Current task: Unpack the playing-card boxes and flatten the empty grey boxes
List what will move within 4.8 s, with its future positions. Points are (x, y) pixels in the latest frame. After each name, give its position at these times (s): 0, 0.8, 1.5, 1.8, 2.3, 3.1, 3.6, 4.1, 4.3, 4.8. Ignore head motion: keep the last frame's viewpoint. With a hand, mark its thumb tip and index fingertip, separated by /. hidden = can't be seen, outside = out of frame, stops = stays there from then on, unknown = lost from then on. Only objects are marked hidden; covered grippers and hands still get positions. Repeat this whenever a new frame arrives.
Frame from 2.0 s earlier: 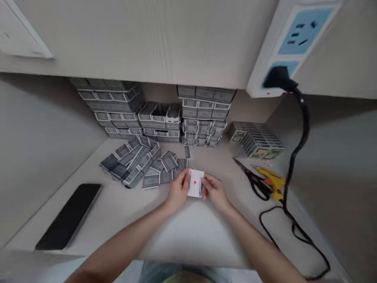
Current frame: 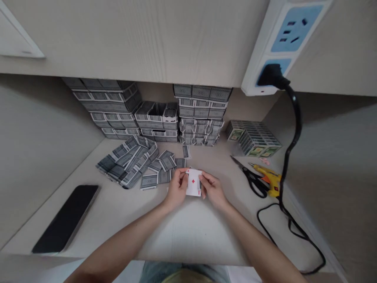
ace of diamonds card with grey back: (193, 182) (192, 182) (193, 186) (191, 187) (192, 195) (190, 194) (190, 198) (191, 198) (189, 186) (190, 179)
left hand: (188, 175)/(189, 171) (188, 175)/(187, 172) (188, 176)/(191, 177) (185, 177)/(189, 177) (188, 184)/(193, 186) (194, 183)/(189, 187) (196, 185)/(191, 192) (194, 180)/(190, 191) (192, 176)/(188, 180) (192, 179)/(191, 178)
right hand: (200, 176)/(194, 175) (199, 177)/(194, 172) (200, 179)/(198, 182) (201, 180)/(198, 178) (197, 181)/(197, 189) (193, 184)/(191, 189) (193, 188)/(194, 194) (194, 186)/(197, 196) (196, 179)/(194, 185) (199, 177)/(196, 182)

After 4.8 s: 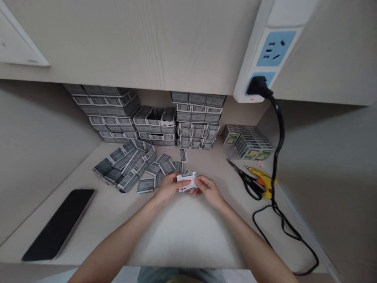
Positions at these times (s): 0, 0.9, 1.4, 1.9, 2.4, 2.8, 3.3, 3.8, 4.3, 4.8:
ace of diamonds card with grey back: (187, 182) (189, 186) (189, 178) (186, 182) (185, 184) (187, 185) (187, 186) (184, 189) (184, 195) (188, 196)
left hand: (189, 182)/(188, 181) (191, 184)/(186, 179) (185, 177)/(187, 173) (180, 177)/(181, 181) (180, 180)/(180, 184) (182, 180)/(186, 176) (183, 178)/(186, 177) (180, 181)/(184, 182) (181, 185)/(184, 189) (189, 186)/(187, 191)
right hand: (196, 179)/(193, 185) (194, 181)/(193, 182) (195, 182)/(195, 175) (188, 187)/(191, 181) (192, 182)/(191, 182) (193, 182)/(194, 182) (194, 182)/(194, 182) (193, 184)/(194, 184) (190, 186)/(183, 195) (191, 186)/(187, 194)

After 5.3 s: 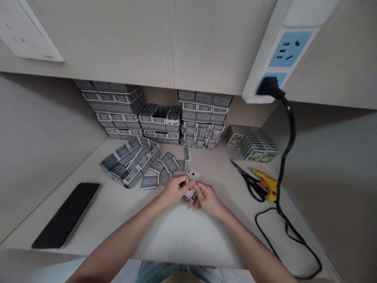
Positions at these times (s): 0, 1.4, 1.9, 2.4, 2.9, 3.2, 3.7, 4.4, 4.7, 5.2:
ace of diamonds card with grey back: (190, 193) (191, 191) (188, 180) (191, 179) (191, 182) (190, 183) (193, 181) (184, 175) (186, 174) (192, 178)
folded black-suit card with grey back: hidden hidden hidden hidden hidden hidden (195, 182) (201, 180) (203, 176) (201, 179)
left hand: (193, 184)/(187, 190) (191, 180)/(185, 190) (192, 182)/(190, 175) (189, 178)/(193, 173) (186, 177)/(192, 174) (188, 179)/(191, 176) (188, 177)/(190, 174) (182, 171)/(182, 169) (183, 173)/(181, 170) (195, 186)/(191, 185)
right hand: (193, 186)/(190, 190) (193, 183)/(194, 189) (194, 183)/(196, 178) (195, 181)/(197, 179) (196, 181)/(196, 181) (196, 181)/(193, 184) (197, 181)/(195, 177) (205, 177)/(198, 175) (209, 175)/(204, 170) (204, 179)/(198, 173)

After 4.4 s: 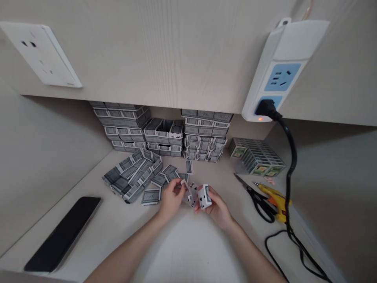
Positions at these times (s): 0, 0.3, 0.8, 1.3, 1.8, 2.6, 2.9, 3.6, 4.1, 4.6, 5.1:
ace of diamonds card with grey back: (187, 189) (189, 189) (194, 193) (195, 193) (197, 195) (197, 195) (198, 196) (198, 199) (199, 201) (203, 202) (205, 196)
left hand: (185, 186)/(184, 184) (186, 187)/(184, 184) (198, 202)/(194, 201) (196, 204)/(193, 204) (194, 205)/(193, 206) (196, 207)/(194, 206) (201, 208)/(195, 207) (201, 211)/(196, 211) (201, 212)/(197, 213) (201, 212)/(199, 215) (194, 191)/(197, 194)
right hand: (208, 193)/(201, 191) (213, 191)/(207, 186) (207, 195)/(201, 189) (205, 193)/(202, 186) (201, 194)/(197, 189) (200, 195)/(198, 189) (200, 195)/(198, 190) (200, 199)/(199, 190) (200, 200)/(199, 190) (199, 201)/(199, 197) (199, 201)/(203, 183)

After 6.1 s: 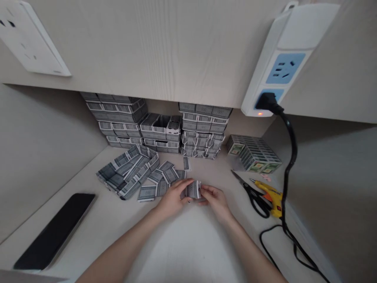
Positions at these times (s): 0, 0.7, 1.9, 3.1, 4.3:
ace of diamonds card with grey back: (193, 190) (193, 190) (194, 188) (176, 170) hidden
left hand: (190, 198)/(195, 181) (188, 198)/(196, 182) (188, 196)/(194, 180) (174, 180)/(173, 165) (181, 187)/(180, 175)

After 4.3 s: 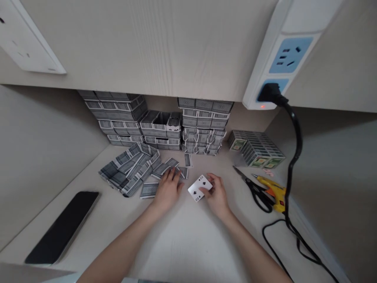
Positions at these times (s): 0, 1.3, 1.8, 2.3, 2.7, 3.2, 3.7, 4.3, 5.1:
ace of diamonds card with grey back: hidden (183, 179) (183, 180) (185, 180) (186, 186) (187, 190) (191, 193) (203, 183) (210, 179)
two of spades card with grey back: hidden (203, 180) (200, 184) (201, 184) (203, 189) (203, 191) (200, 193) (193, 190) (183, 174)
left hand: (183, 184)/(182, 172) (186, 186)/(183, 169) (190, 189)/(186, 172) (190, 189)/(187, 171) (193, 197)/(194, 179) (193, 201)/(196, 182) (198, 203)/(198, 184) (195, 199)/(193, 184) (185, 182)/(182, 169)

